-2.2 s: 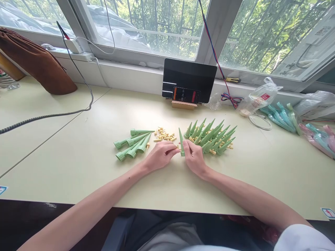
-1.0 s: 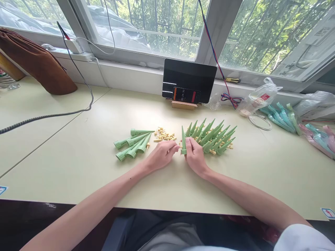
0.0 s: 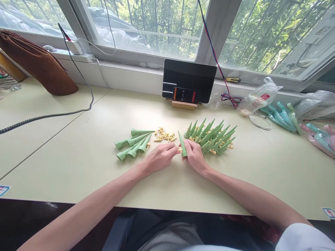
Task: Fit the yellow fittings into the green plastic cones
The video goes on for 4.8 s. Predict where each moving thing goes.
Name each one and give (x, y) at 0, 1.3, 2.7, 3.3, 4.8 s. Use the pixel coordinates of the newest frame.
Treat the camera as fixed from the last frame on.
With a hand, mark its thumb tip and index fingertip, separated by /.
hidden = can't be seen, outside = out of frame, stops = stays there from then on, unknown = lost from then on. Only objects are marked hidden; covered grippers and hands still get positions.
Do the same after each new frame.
left hand: (178, 152)/(175, 156) (182, 150)/(176, 158) (180, 144)/(173, 153) (183, 145)/(179, 156) (180, 150)/(175, 158)

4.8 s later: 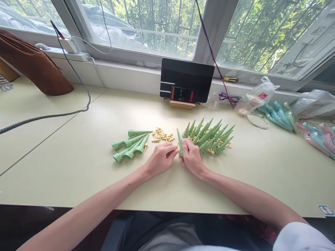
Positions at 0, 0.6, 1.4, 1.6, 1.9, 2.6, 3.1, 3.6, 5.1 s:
left hand: (178, 150)/(173, 159) (177, 148)/(172, 154) (175, 147)/(173, 152) (174, 148)/(173, 152) (174, 148)/(173, 153) (176, 149)/(173, 152) (175, 147)/(174, 151) (177, 149)/(174, 151) (174, 148)/(173, 153)
right hand: (183, 140)/(183, 151) (180, 142)/(175, 142) (174, 148)/(176, 143) (174, 148)/(177, 144) (174, 149)/(177, 144) (174, 148)/(176, 144) (174, 149)/(176, 144) (175, 148)/(176, 139) (174, 149)/(173, 142)

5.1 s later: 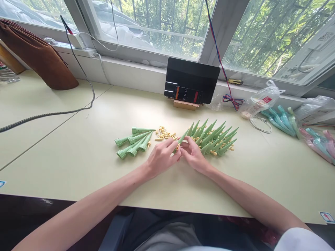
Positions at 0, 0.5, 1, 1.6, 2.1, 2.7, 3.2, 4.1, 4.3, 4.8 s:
green plastic cone: (181, 141) (181, 141) (181, 140) (184, 138) (183, 133) (184, 132) (175, 134) (174, 145) stops
small yellow fitting: (177, 148) (177, 147) (177, 145) (176, 142) (176, 142) (180, 140) (174, 140) (172, 146) stops
left hand: (177, 147)/(176, 152) (177, 148)/(176, 152) (177, 146)/(175, 151) (176, 138)/(174, 147) (176, 138)/(174, 146) (177, 138)/(175, 139) (173, 134)/(170, 136) (168, 136)/(168, 137) (162, 129)/(163, 129) (169, 134)/(172, 135)

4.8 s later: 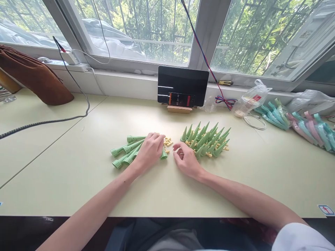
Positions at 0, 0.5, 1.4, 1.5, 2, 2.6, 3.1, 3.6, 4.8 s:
small yellow pin fitting: hidden hidden hidden hidden (169, 137) (176, 145) (174, 145) (173, 147) hidden
left hand: (164, 141)/(167, 141) (170, 142)/(171, 147) (168, 140)/(168, 150) (168, 141)/(168, 150) (168, 142)/(172, 142) (175, 153)/(180, 150) (171, 147)/(174, 148) (171, 147)/(172, 151) (172, 148)/(169, 150)
right hand: (176, 153)/(173, 150) (175, 153)/(173, 151) (175, 153)/(172, 151) (175, 153)/(172, 151) (174, 150)/(173, 145) (178, 145)/(177, 146) stops

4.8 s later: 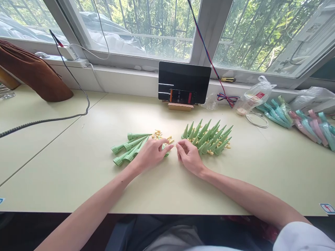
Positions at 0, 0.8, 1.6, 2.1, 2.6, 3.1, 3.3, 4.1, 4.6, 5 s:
green plastic cone: (165, 150) (165, 147) (168, 137) stops
left hand: (172, 146)/(169, 147) (174, 151)/(171, 150) (171, 146)/(174, 138) (173, 148)/(176, 138) (171, 147)/(174, 139) (172, 148)/(174, 139) (172, 148)/(174, 139) (173, 147)/(169, 129) (174, 147)/(170, 139) (175, 147)/(173, 144)

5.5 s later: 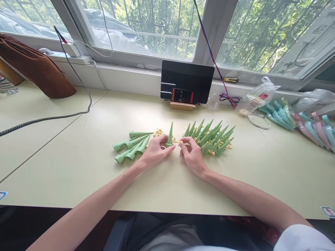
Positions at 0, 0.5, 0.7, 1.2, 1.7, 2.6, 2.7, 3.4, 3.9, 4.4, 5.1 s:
left hand: (176, 146)/(174, 144) (176, 147)/(173, 145) (176, 147)/(173, 146) (176, 148)/(171, 147) (176, 148)/(168, 148) stops
right hand: (181, 143)/(180, 143) (180, 144)/(179, 144) (179, 144)/(179, 144) (178, 145)/(179, 145) (178, 145)/(178, 145) (178, 145)/(178, 148) (178, 144)/(178, 148) (178, 144)/(178, 147) (177, 145)/(177, 146) (178, 145)/(177, 147) (177, 144)/(178, 152)

